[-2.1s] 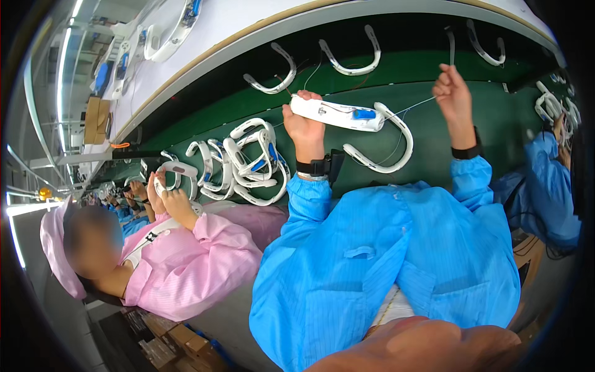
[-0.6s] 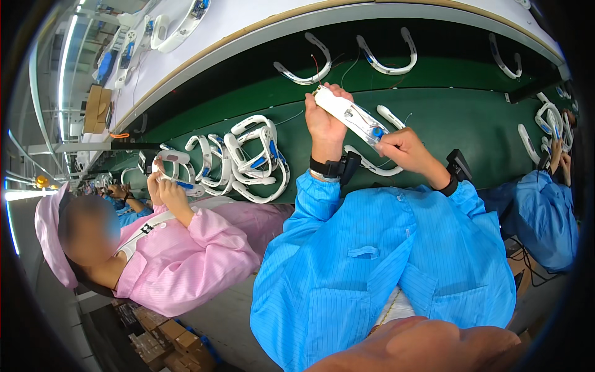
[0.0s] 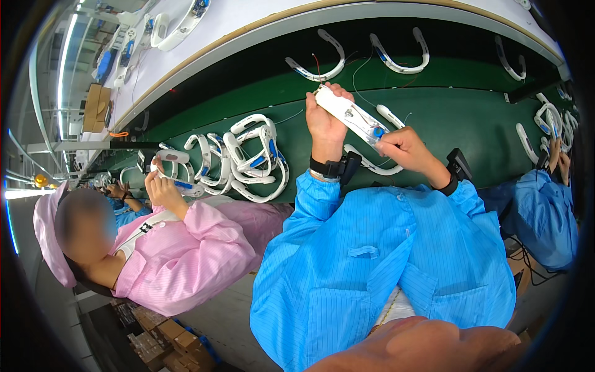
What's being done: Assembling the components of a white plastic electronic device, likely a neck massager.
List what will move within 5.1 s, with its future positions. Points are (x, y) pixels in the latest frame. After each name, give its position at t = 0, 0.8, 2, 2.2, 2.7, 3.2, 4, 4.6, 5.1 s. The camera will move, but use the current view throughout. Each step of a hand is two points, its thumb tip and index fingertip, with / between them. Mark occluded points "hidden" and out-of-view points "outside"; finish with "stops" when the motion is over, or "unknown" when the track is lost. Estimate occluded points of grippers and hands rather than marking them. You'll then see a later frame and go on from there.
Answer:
white U-shaped neck device: (350, 114) (332, 109) (351, 102) (358, 85) (401, 40) (415, 47) (453, 70) stops
white U-shaped neck device: (404, 70) (404, 70) (404, 70) (404, 70) (450, 64) (455, 91) (438, 55) (403, 93) (408, 80)
left hand: (308, 94)/(327, 88) (309, 102)/(332, 92) (333, 98)/(364, 92) (356, 94)/(367, 89) (395, 64)/(388, 56) (425, 72)/(419, 66) (391, 59)/(415, 57) (381, 74)/(388, 65) (327, 51)/(326, 43)
right hand: (379, 148)/(392, 156) (372, 134)/(374, 127) (332, 80)/(332, 74) (339, 48)/(342, 45) (451, 80)/(448, 69) (458, 109)/(453, 104) (465, 58)/(447, 59) (418, 74)/(402, 67) (427, 64)/(413, 54)

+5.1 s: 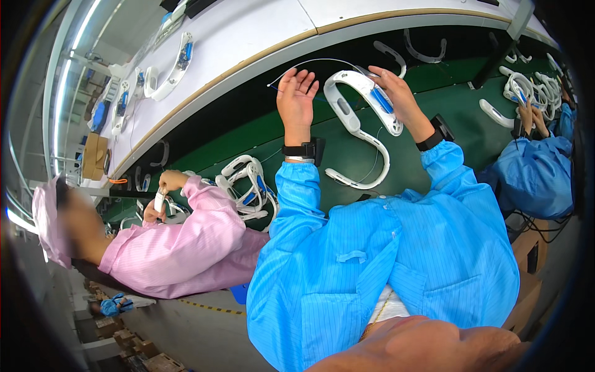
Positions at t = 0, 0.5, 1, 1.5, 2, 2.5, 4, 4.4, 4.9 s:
white U-shaped neck device: (361, 85) (376, 53) (382, 88) (378, 82) (381, 88) (335, 102) (320, 99) (348, 118) (341, 115)
left hand: (295, 82)/(294, 75) (316, 142)/(315, 148) (315, 158)/(317, 158) (338, 179)/(345, 171) (286, 131)/(282, 127) (336, 101)/(339, 93) (347, 104)/(334, 97) (346, 109)/(345, 100) (308, 106)/(330, 94)
right hand: (385, 74)/(371, 70) (400, 71)/(387, 70) (390, 77)/(376, 76) (385, 75)/(379, 69) (379, 102)/(373, 86) (404, 86)/(399, 84) (358, 140)/(357, 127) (408, 84)/(399, 83) (377, 142)/(378, 144)

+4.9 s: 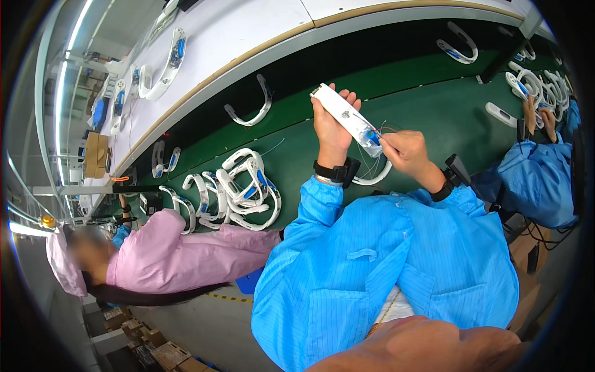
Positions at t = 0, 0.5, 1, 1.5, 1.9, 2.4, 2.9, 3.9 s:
white U-shaped neck device: (346, 116) (341, 122) (341, 127) (351, 131) (363, 125) (374, 106) (373, 114) (366, 112)
left hand: (311, 101)/(335, 88) (305, 107)/(329, 93) (304, 113)/(327, 98) (312, 124)/(332, 106) (324, 116)/(344, 101) (350, 95)/(368, 84) (344, 106)/(360, 93) (356, 115)/(355, 97)
right hand: (384, 143)/(386, 145) (373, 146)/(383, 154) (374, 150)/(380, 156) (388, 150)/(399, 155) (396, 140)/(403, 146) (401, 133)/(403, 140) (406, 132)/(401, 138) (396, 127)/(400, 119)

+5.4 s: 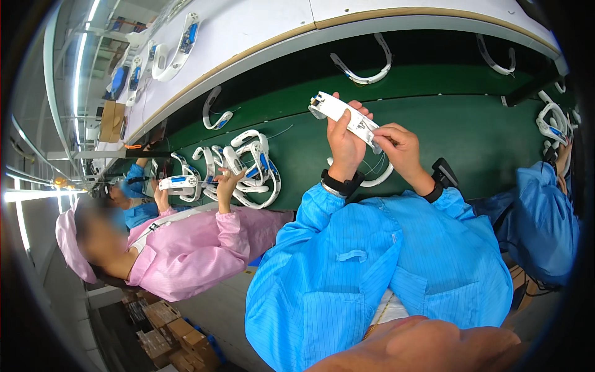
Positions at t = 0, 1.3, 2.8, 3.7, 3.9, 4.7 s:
white U-shaped neck device: (346, 116) (338, 122) (338, 119) (336, 117) (346, 129) (328, 109)
left hand: (347, 114)/(337, 96) (338, 119)/(329, 103) (340, 118)/(336, 102) (354, 138)/(350, 112) (353, 134)/(360, 114) (289, 85)/(299, 81)
right hand: (378, 140)/(376, 135) (363, 132)/(364, 126) (365, 131)/(360, 124) (346, 106)/(335, 99) (358, 59)/(356, 53) (391, 129)/(362, 144)

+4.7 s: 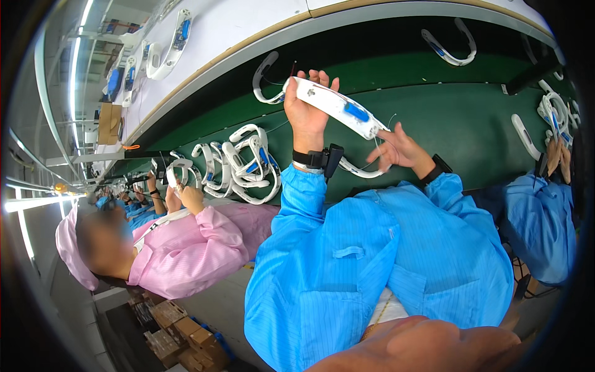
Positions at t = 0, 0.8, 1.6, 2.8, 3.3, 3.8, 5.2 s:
white U-shaped neck device: (335, 105) (325, 102) (337, 98) (341, 99) (346, 101) (350, 97) (333, 80)
left hand: (293, 81)/(303, 77) (273, 96)/(294, 82) (302, 91)/(331, 76) (326, 92)/(335, 79) (328, 95)/(343, 82) (327, 98)/(349, 80) (358, 87)/(347, 74)
right hand: (399, 124)/(370, 140) (457, 110)/(440, 82) (358, 121)/(363, 119) (364, 122)/(369, 121) (368, 119)/(373, 122) (368, 118)/(369, 117) (369, 116)/(368, 89)

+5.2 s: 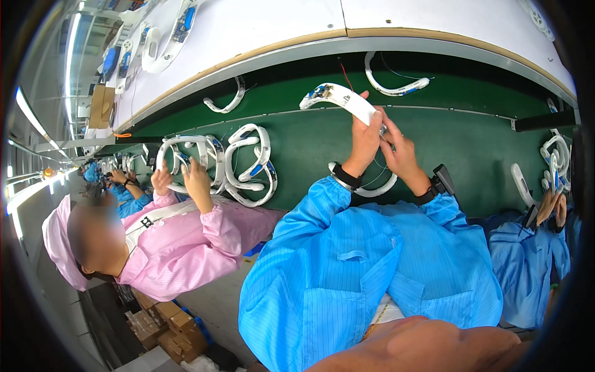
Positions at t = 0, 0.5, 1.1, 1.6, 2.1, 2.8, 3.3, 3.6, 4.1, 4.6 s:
white U-shaped neck device: (351, 101) (347, 107) (345, 113) (363, 106) (361, 87) (390, 117) stops
white U-shaped neck device: (388, 91) (388, 91) (388, 91) (388, 91) (436, 88) (425, 102) (390, 140) (366, 155) (335, 151) (363, 143)
left hand: (377, 114)/(366, 96) (382, 118)/(364, 94) (393, 127)/(378, 101) (387, 135)/(382, 120) (360, 109)/(355, 99) (412, 115)/(415, 109) (377, 94)/(384, 85) (360, 108)/(367, 96) (338, 130)/(339, 117) (376, 136)/(370, 117)
right hand: (382, 145)/(387, 118) (388, 143)/(385, 139) (391, 141)/(395, 131) (371, 122)/(366, 104) (411, 88)/(421, 73) (449, 96)/(448, 81) (394, 159)/(396, 146) (417, 152)/(416, 153) (458, 141)/(441, 138) (409, 119)/(399, 108)

